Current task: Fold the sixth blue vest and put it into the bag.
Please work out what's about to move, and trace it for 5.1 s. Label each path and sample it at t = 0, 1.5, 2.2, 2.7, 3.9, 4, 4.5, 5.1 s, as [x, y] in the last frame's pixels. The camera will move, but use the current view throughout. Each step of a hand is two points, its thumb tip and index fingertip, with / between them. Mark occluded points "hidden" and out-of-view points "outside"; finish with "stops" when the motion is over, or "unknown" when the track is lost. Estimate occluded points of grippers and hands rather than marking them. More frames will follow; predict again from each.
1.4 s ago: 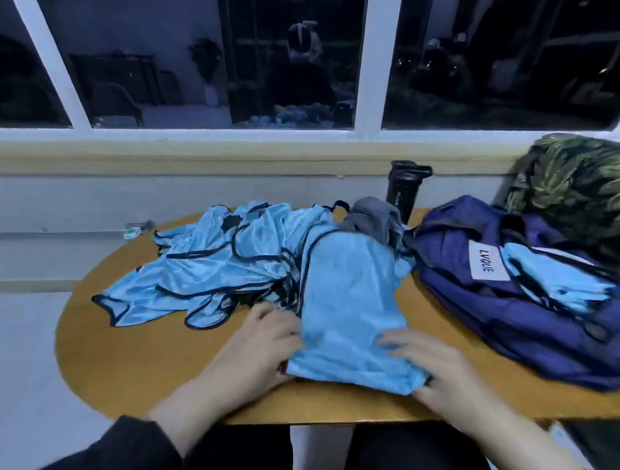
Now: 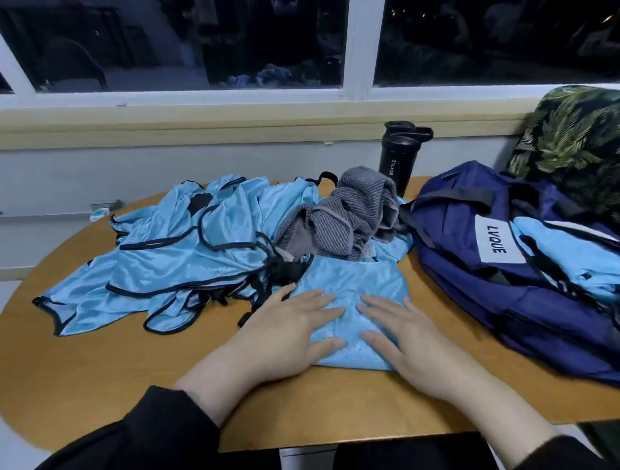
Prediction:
light blue vest with black trim: [347, 312] [345, 306] [341, 319] [355, 342] [363, 300] [372, 280] [563, 223] [600, 225]
purple duffel bag with white label: [523, 271] [523, 271] [523, 271] [523, 271] [523, 271] [523, 271] [523, 271] [554, 285]
left hand: [345, 341]/[346, 302] [298, 251]/[300, 246] [297, 314]/[303, 288] [281, 345]/[306, 328] [351, 308]/[357, 296] [365, 300]/[366, 279] [450, 218]/[445, 247] [520, 256]/[493, 245]
right hand: [363, 333]/[352, 301] [393, 262]/[385, 259] [386, 316]/[378, 290] [419, 325]/[396, 339] [374, 265]/[366, 254] [385, 245]/[376, 237] [558, 192]/[543, 184] [607, 214]/[587, 208]

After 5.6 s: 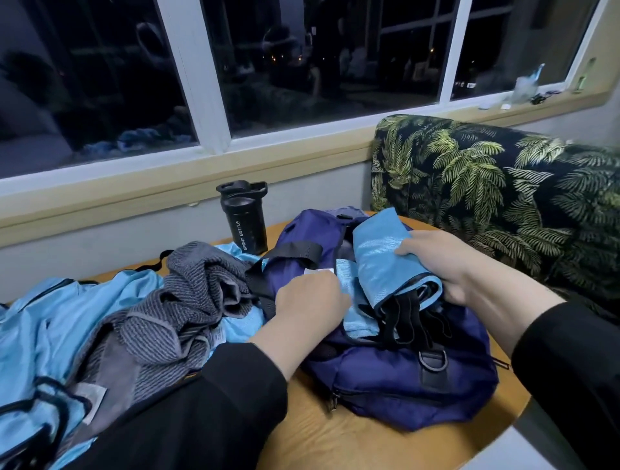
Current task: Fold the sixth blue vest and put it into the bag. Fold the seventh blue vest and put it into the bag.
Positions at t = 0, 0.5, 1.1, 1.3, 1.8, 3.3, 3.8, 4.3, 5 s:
light blue vest with black trim: [395, 271] [354, 261] [353, 290] [352, 286] [378, 293] stops
light blue vest with black trim: hidden hidden hidden hidden hidden outside outside [5, 369] outside
purple duffel bag with white label: [387, 329] [384, 330] [381, 327] [383, 329] [383, 326] hidden hidden [361, 265] [361, 265]
left hand: [340, 288]/[329, 291] [312, 255]/[304, 274] [313, 266]/[301, 284] [308, 267]/[298, 285] [321, 255]/[333, 269] outside outside outside outside
right hand: [399, 256]/[392, 255] [366, 247]/[365, 238] [325, 289]/[317, 277] [339, 311]/[323, 284] [359, 202]/[360, 224] [9, 378]/[15, 345] unknown

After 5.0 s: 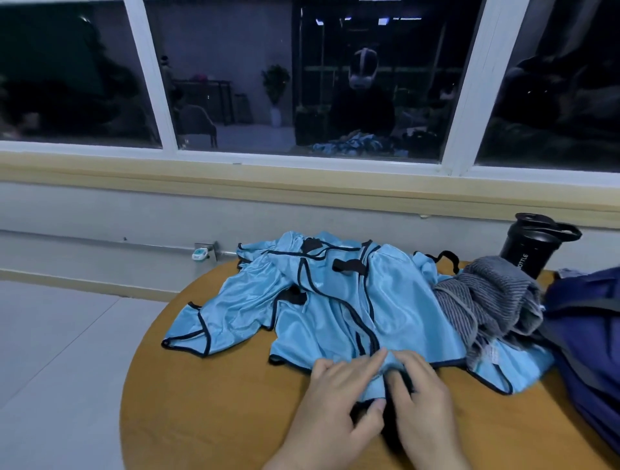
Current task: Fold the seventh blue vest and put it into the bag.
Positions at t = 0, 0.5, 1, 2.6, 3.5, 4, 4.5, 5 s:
light blue vest with black trim: [368, 320] [380, 328] [395, 329] [409, 268] hidden hidden hidden [410, 312]
left hand: [383, 398]/[384, 342] [394, 416]/[367, 358] [387, 346]/[371, 371] [354, 82]/[380, 96] unknown
right hand: [388, 364]/[377, 358] [432, 369]/[421, 388] [410, 396]/[436, 341] [586, 69]/[566, 95] unknown

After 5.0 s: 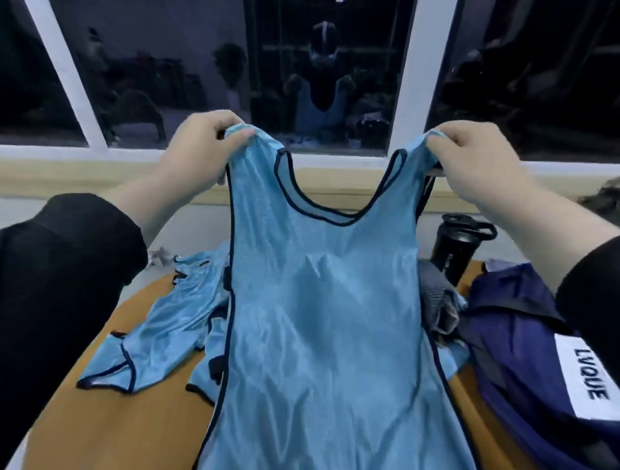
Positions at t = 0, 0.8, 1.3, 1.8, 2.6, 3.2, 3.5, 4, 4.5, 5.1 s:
light blue vest with black trim: [327, 334] [328, 408] [326, 400] [332, 406] [344, 410] [341, 407] [340, 411] [337, 387] [334, 393] [325, 317]
left hand: [252, 129]/[247, 146] outside [330, 423]/[316, 369] [328, 421]/[315, 373] [329, 423]/[317, 375] [313, 398]/[314, 383] [291, 312]/[288, 282] [254, 304]/[240, 305] [235, 312]/[228, 307] [188, 237]/[185, 251]
right hand: [435, 134]/[433, 155] outside/[404, 458] [362, 332]/[398, 351] [439, 326]/[437, 340] [459, 318]/[449, 323] [431, 328]/[429, 303] [432, 298]/[440, 324] [455, 284]/[444, 274] [408, 323]/[402, 298] [446, 239]/[460, 250]

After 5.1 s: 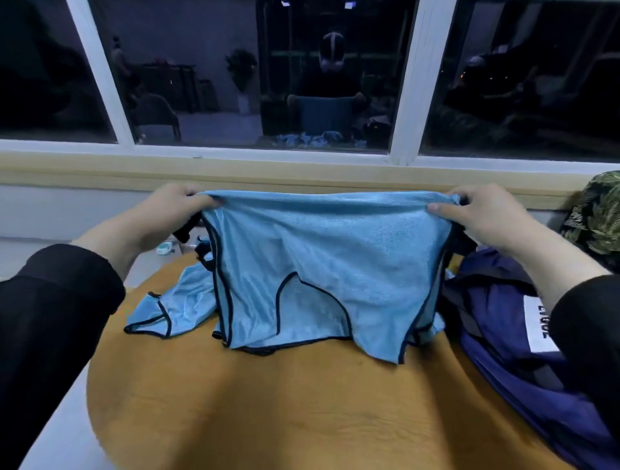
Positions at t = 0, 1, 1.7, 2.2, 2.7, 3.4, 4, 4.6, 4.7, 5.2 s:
light blue vest with black trim: [329, 266] [336, 253] [330, 268] [346, 262] [359, 289] [326, 245] [333, 323] [336, 361] [336, 362] [343, 374]
left hand: [222, 202]/[219, 213] [219, 189]/[226, 197] [245, 179]/[242, 181] [393, 188]/[398, 213] [306, 212]/[305, 210] [286, 164]/[280, 173] [295, 262]/[289, 273] [284, 392]/[296, 380] [292, 393]/[296, 383] [336, 342]/[338, 316]
right hand: [427, 205]/[438, 214] [461, 179]/[449, 188] [428, 194]/[419, 202] [364, 155]/[350, 182] [396, 190]/[377, 186] [387, 165]/[386, 167] [374, 259]/[375, 259] [372, 408]/[377, 396] [380, 390]/[385, 400] [354, 339]/[347, 316]

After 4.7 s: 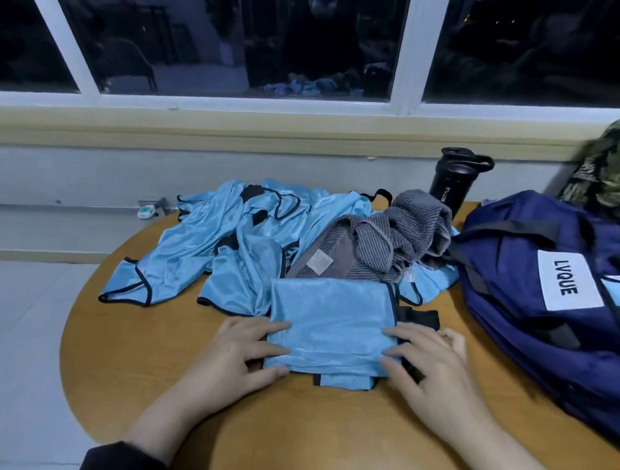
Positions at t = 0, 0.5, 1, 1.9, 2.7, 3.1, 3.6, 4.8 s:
light blue vest with black trim: [334, 328] [341, 339] [341, 336] [339, 362] [344, 343] [351, 342] [380, 351] [408, 350]
left hand: [286, 362]/[291, 350] [333, 307]/[335, 278] [333, 342]/[321, 293] [295, 313]/[292, 307] [282, 387]/[300, 347] [303, 391]/[310, 364] [353, 399]/[354, 376] [394, 337]/[394, 305]
right hand: [383, 356]/[387, 365] [354, 303]/[345, 278] [363, 341]/[380, 293] [373, 338]/[384, 318] [385, 399]/[382, 362] [347, 395]/[334, 372] [390, 394]/[379, 383] [406, 330]/[407, 300]

